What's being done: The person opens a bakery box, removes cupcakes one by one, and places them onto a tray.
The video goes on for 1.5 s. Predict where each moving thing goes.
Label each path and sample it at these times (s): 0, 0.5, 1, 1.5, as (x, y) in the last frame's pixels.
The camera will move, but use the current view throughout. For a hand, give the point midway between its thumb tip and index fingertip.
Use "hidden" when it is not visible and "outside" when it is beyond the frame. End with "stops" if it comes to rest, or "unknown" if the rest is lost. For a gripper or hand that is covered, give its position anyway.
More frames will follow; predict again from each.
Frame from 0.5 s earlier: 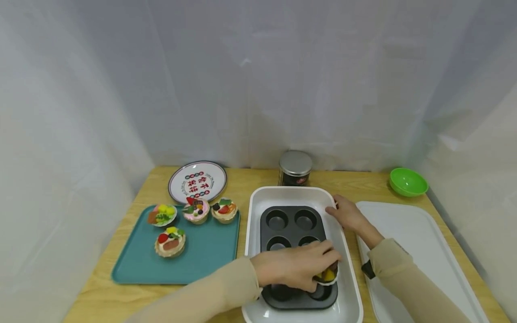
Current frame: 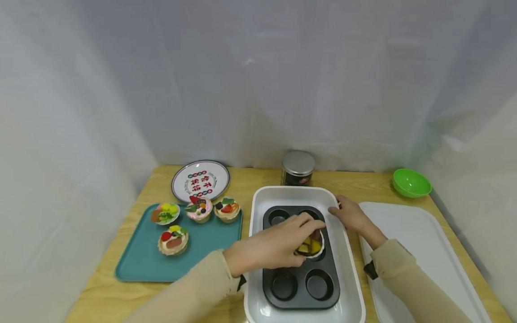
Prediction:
chocolate cupcake with yellow topping: (310, 244) (248, 222) (216, 232) hidden
left hand: (307, 239) (248, 218) (216, 225) unknown

